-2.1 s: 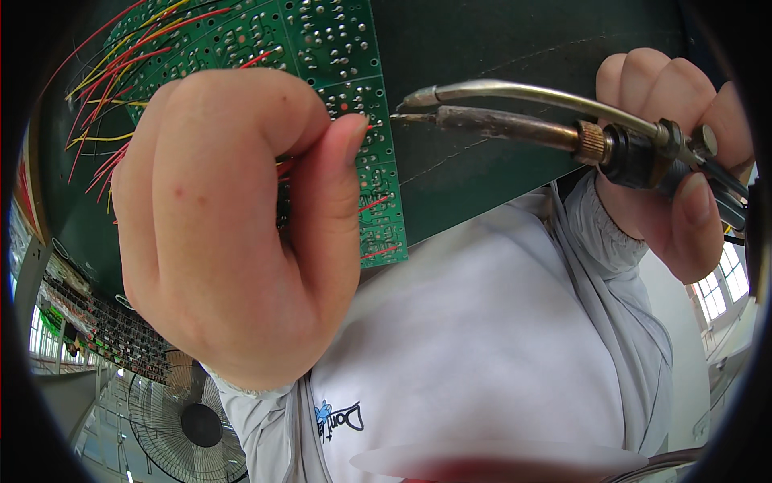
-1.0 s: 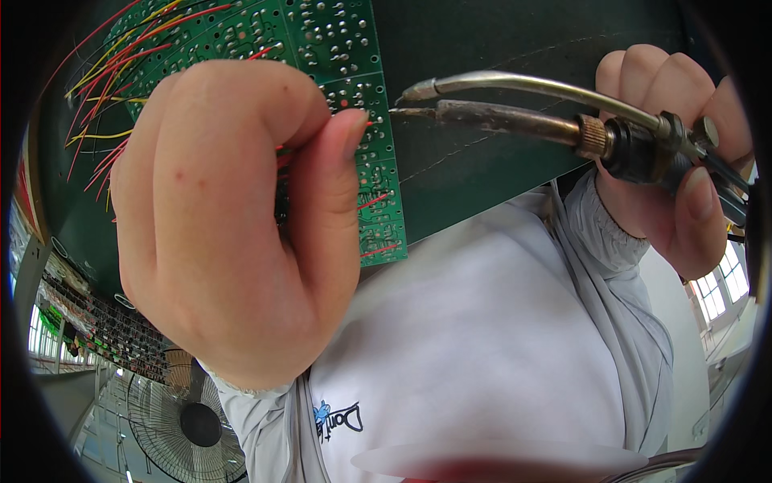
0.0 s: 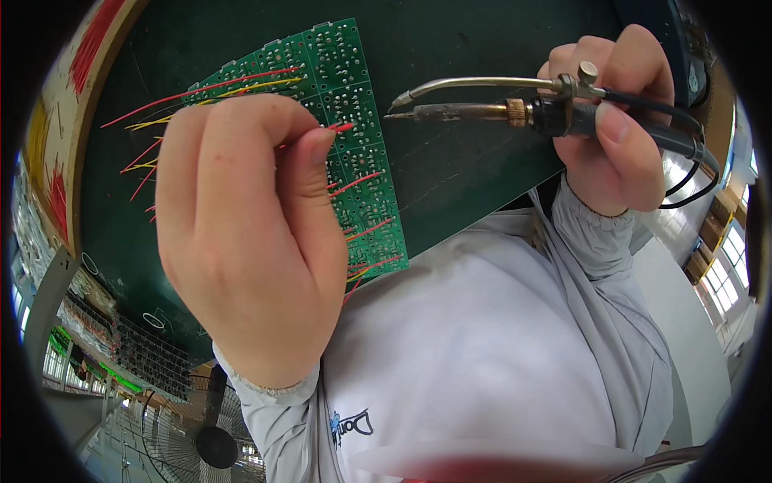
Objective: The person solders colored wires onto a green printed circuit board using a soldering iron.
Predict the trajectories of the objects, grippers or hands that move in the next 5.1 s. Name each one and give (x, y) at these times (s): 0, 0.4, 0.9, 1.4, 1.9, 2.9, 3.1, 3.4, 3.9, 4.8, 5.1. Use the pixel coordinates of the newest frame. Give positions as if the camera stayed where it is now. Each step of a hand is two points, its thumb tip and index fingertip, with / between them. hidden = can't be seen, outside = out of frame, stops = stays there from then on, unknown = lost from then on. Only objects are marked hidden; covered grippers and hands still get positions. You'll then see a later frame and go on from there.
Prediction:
soldering iron with solder feed tube: (533, 115) (557, 120) (563, 118) (555, 118) (535, 121) (556, 112) (554, 111) (550, 106) (584, 82) (544, 84) (532, 80)
small bunch of red wires: (323, 130) (341, 122) (305, 136) (292, 145) (289, 148) (278, 157) (287, 150) (265, 158) (240, 87) (284, 110) (284, 108)
left hand: (309, 117)/(302, 129) (332, 106)/(314, 121) (335, 101)/(305, 127) (337, 107)/(307, 126) (336, 106)/(306, 125) (328, 108)/(302, 130) (330, 105)/(303, 128) (303, 110)/(280, 126) (272, 37)/(242, 59) (327, 63)/(303, 88) unknown
right hand: (620, 125)/(630, 104) (637, 143)/(643, 109) (649, 141)/(647, 102) (635, 143)/(642, 103) (617, 154)/(635, 106) (641, 147)/(642, 101) (641, 148)/(640, 101) (637, 137)/(635, 94) (664, 116)/(667, 83) (630, 107)/(633, 64) (619, 111)/(626, 63)

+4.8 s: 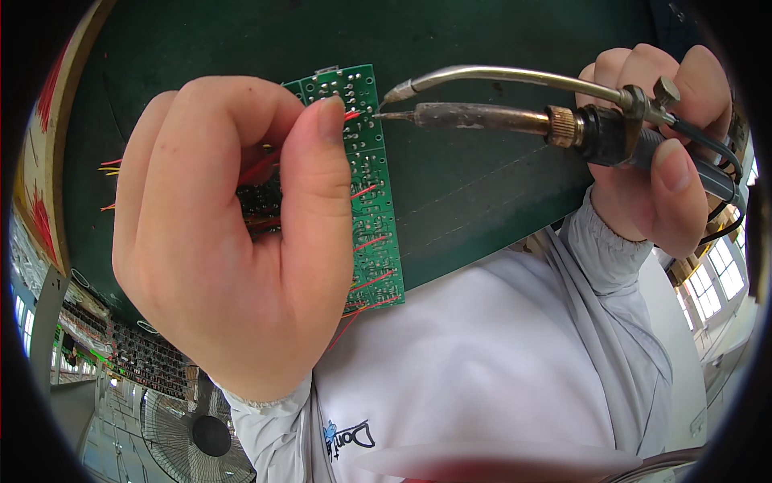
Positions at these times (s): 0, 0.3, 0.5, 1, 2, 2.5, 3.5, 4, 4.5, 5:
soldering iron with solder feed tube: (574, 128) (563, 124) (562, 121) (573, 120) (587, 107) (567, 111) (588, 98) (589, 95) (580, 59) (596, 13)
small bunch of red wires: (265, 161) (265, 158) (264, 157) (264, 156) (278, 139) (287, 143) (288, 142) (289, 139) (233, 126) (35, 256)
right hand: (663, 185)/(676, 130) (652, 188)/(671, 131) (653, 182)/(671, 129) (662, 186)/(675, 127) (683, 158)/(673, 99) (665, 172)/(668, 115) (684, 153)/(665, 101) (684, 149)/(666, 95) (649, 72)/(653, 70) (620, 5)/(632, 25)

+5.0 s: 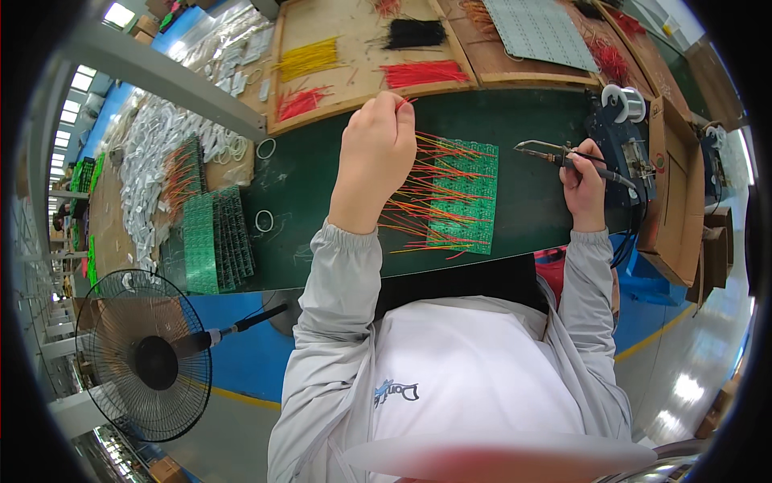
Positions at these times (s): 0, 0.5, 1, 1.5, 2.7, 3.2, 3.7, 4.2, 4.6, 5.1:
small bunch of red wires: (399, 106) (265, 162) (375, 118) (424, 70) hidden hidden hidden hidden hidden hidden
left hand: (408, 105)/(398, 108) (267, 170)/(272, 170) (364, 117)/(378, 121) (419, 72)/(426, 68) (374, 95)/(363, 97) (354, 88)/(344, 87) (352, 98)/(341, 97) (343, 98)/(336, 100) (419, 66)/(420, 55) (430, 72)/(428, 66)

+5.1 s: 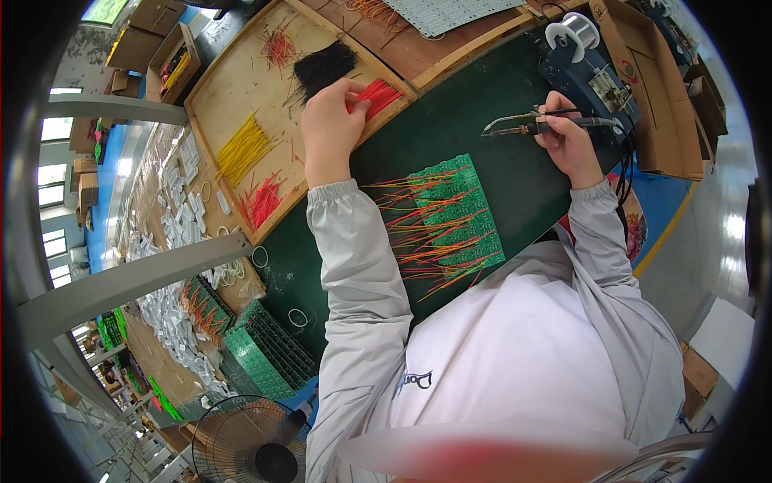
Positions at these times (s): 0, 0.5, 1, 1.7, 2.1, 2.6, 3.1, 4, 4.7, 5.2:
left hand: (364, 100)/(360, 94) (361, 103)/(349, 90) (270, 149)/(266, 157) (288, 157)/(282, 162) (287, 160)/(283, 168) (292, 158)/(290, 165) (278, 143)/(280, 147) (290, 126)/(286, 120) (297, 131)/(286, 119) (254, 172)/(251, 163)

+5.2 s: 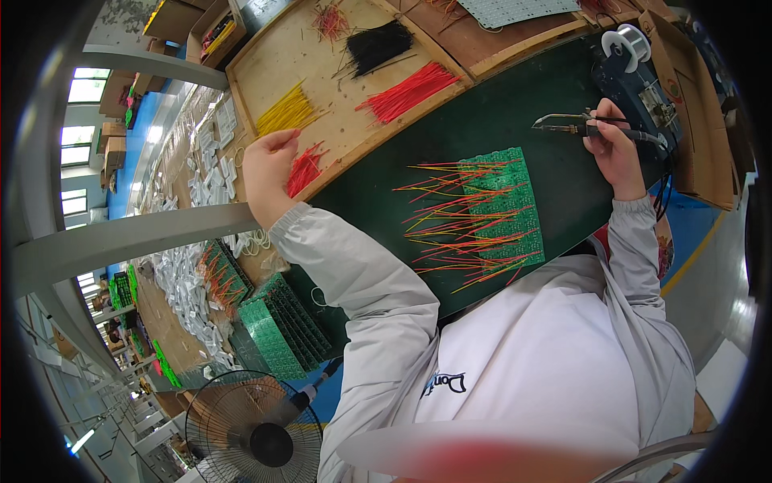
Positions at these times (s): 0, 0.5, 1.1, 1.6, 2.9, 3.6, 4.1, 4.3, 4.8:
small bunch of yellow wires: hidden hidden hidden (288, 113) (293, 113) (287, 74) (316, 68) (319, 67) (298, 73)
left hand: (297, 138)/(294, 129) (286, 151)/(281, 140) (297, 134)/(290, 127) (306, 130)/(296, 125) (300, 116)/(291, 116) (290, 71)/(294, 71) (321, 73)/(319, 66) (324, 73)/(323, 65) (304, 80)/(304, 73)

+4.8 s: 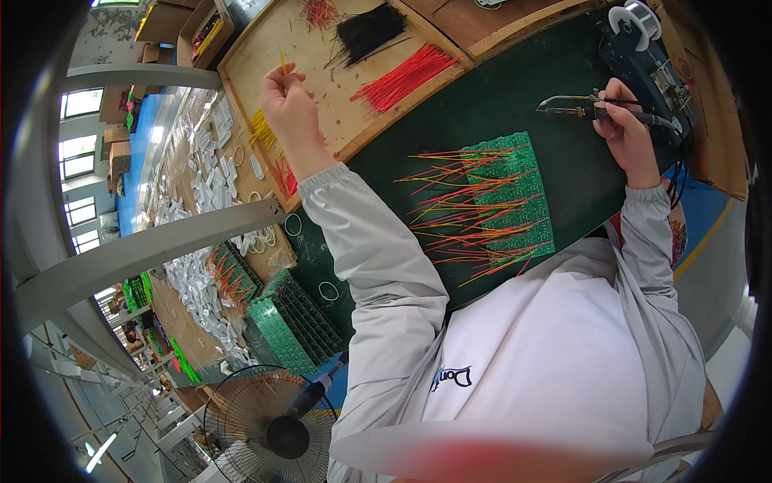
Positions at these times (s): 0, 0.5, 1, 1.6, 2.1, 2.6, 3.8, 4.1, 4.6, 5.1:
soldering iron with solder feed tube: (592, 112) (591, 113) (590, 114) (590, 114) (591, 114) hidden (594, 124) (590, 145) (578, 133) (574, 137)
small bunch of yellow wires: (285, 70) (288, 133) (288, 130) (249, 137) (278, 130) (269, 131) (537, 191) (515, 165) (504, 159) (502, 157)
left hand: (292, 76)/(292, 69) (281, 131)/(282, 130) (278, 128)/(276, 127) (249, 145)/(255, 143) (259, 140)/(264, 142) (249, 132)/(254, 134) (528, 188)/(516, 193) (509, 165)/(502, 172) (497, 165)/(496, 169) (495, 160)/(493, 167)

